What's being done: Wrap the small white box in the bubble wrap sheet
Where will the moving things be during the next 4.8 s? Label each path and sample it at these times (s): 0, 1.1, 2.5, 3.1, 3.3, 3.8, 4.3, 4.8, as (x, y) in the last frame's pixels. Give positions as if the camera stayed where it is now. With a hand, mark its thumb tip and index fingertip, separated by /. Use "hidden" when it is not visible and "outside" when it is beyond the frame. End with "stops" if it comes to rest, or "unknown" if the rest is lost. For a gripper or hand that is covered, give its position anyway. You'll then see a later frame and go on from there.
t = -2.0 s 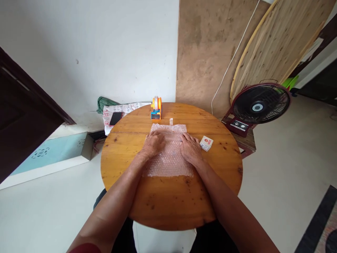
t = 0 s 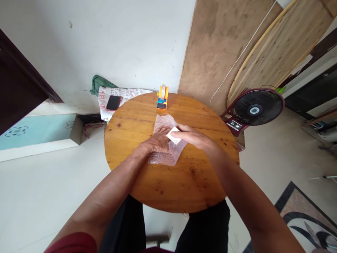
small white box with red logo: (174, 136) (187, 144) (175, 138) (175, 138) (175, 138) (176, 138) (175, 138) (178, 136)
pinkish bubble wrap sheet: (167, 143) (172, 144) (170, 143) (170, 143) (170, 143) (174, 144) (174, 141) (176, 133)
left hand: (174, 153)/(177, 133) (174, 155)/(177, 129) (167, 139)/(174, 126) (166, 138)/(173, 126) (166, 139)/(173, 126) (167, 164)/(173, 153) (170, 158)/(173, 158) (173, 143)/(173, 145)
right hand: (171, 135)/(170, 134) (183, 143)/(182, 142) (178, 145)/(175, 135) (178, 144)/(174, 134) (178, 145)/(175, 131) (179, 146)/(175, 132) (177, 144)/(175, 134) (185, 133)/(178, 130)

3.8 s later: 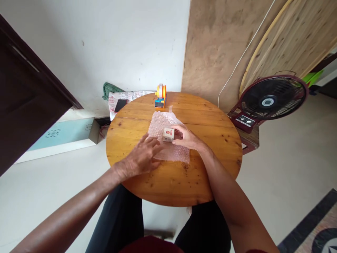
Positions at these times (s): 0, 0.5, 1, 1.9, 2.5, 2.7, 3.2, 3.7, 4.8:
pinkish bubble wrap sheet: (168, 140) (168, 137) (169, 129) (170, 130) (171, 132) (171, 132) (170, 131) (168, 131) (166, 131)
left hand: (158, 158)/(164, 148) (162, 153)/(166, 153) (165, 139)/(165, 140) (171, 133)/(167, 134) (172, 135)/(168, 135) (171, 134)/(168, 135) (170, 135)/(169, 132) (172, 135)/(170, 131) (161, 135)/(159, 132)
right hand: (173, 142)/(169, 128) (170, 140)/(169, 130) (176, 128)/(171, 126) (176, 132)/(177, 133) (178, 135)/(180, 136) (178, 133)/(181, 135) (176, 132)/(177, 130) (175, 133)/(172, 135) (172, 136)/(170, 135)

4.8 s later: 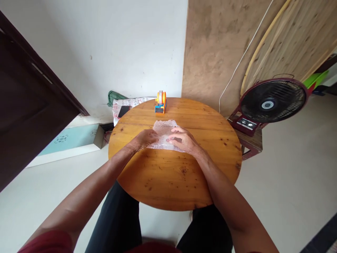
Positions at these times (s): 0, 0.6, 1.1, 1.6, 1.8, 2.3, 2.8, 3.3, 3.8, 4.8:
pinkish bubble wrap sheet: (165, 136) (165, 136) (167, 135) (168, 135) (169, 135) (172, 134) stops
left hand: (160, 140)/(158, 137) (165, 140)/(155, 140) (164, 141)/(160, 142) (166, 141)/(164, 142) (166, 140)/(164, 139) (168, 137)/(167, 137) (169, 141)/(170, 142) (169, 142)/(172, 139) stops
right hand: (170, 141)/(168, 140) (170, 141)/(168, 140) (170, 141)/(168, 140) (169, 140)/(168, 140) (169, 140)/(168, 140) (170, 140)/(168, 140) (174, 140)/(173, 137) (179, 139)/(179, 140) (180, 140)/(183, 142) (180, 139)/(182, 136)

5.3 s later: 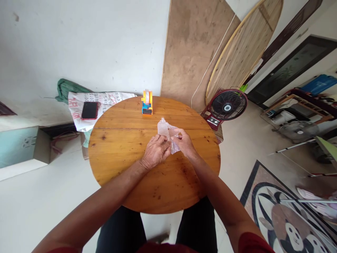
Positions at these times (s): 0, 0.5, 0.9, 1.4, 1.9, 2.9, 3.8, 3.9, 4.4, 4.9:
left hand: (170, 147)/(171, 144) (170, 148)/(171, 143) (168, 149)/(169, 146) (169, 145)/(166, 143) (169, 144)/(165, 146) (166, 146)/(168, 144) stops
right hand: (172, 138)/(173, 131) (169, 137)/(170, 128) (172, 138)/(170, 128) (173, 146)/(170, 128) (172, 147)/(168, 127) (178, 134)/(176, 132) (167, 134)/(167, 134) (167, 134)/(167, 134) (165, 128)/(167, 123) (163, 127)/(166, 128)

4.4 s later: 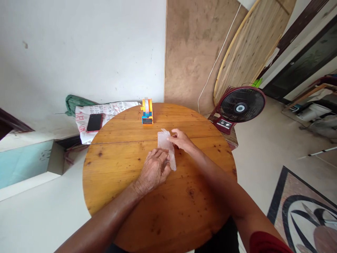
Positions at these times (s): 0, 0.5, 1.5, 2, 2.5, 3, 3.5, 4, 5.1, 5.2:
pinkish bubble wrap sheet: (166, 148) (167, 148) (166, 146) (167, 147) (167, 151) (166, 149) (166, 154) (165, 159) (166, 167) (167, 167)
left hand: (166, 164)/(170, 162) (166, 164)/(170, 161) (166, 163)/(169, 162) (167, 162)/(167, 159) (166, 160)/(162, 156) (166, 161)/(167, 157) (165, 160)/(165, 157) (163, 160)/(163, 152) (160, 171)/(166, 164) (162, 171)/(165, 165)
right hand: (167, 139)/(170, 132) (165, 138)/(168, 139) (165, 136)/(166, 135) (167, 141)/(168, 141) (167, 146)/(168, 143) (167, 145)/(168, 143) (169, 156)/(170, 157) (169, 161)/(169, 160) (174, 171)/(165, 167) (174, 171)/(165, 166)

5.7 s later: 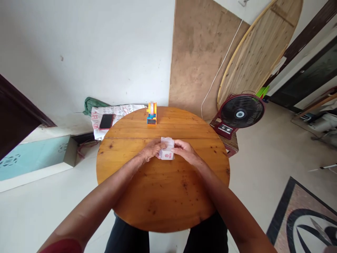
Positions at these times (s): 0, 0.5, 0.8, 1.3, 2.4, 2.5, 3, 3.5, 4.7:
left hand: (169, 145)/(168, 146) (169, 140)/(172, 141) (172, 146)/(173, 139) (174, 148)/(176, 140) (173, 147)/(174, 142) (174, 147)/(174, 142) (174, 146)/(174, 143) (176, 149)/(176, 144) (174, 147)/(173, 143)
right hand: (171, 150)/(168, 144) (170, 146)/(168, 141) (174, 145)/(175, 136) (175, 147)/(171, 142) (172, 149)/(172, 140) (172, 149)/(172, 141) (175, 145)/(174, 140) (179, 142)/(178, 138) (175, 146)/(170, 147)

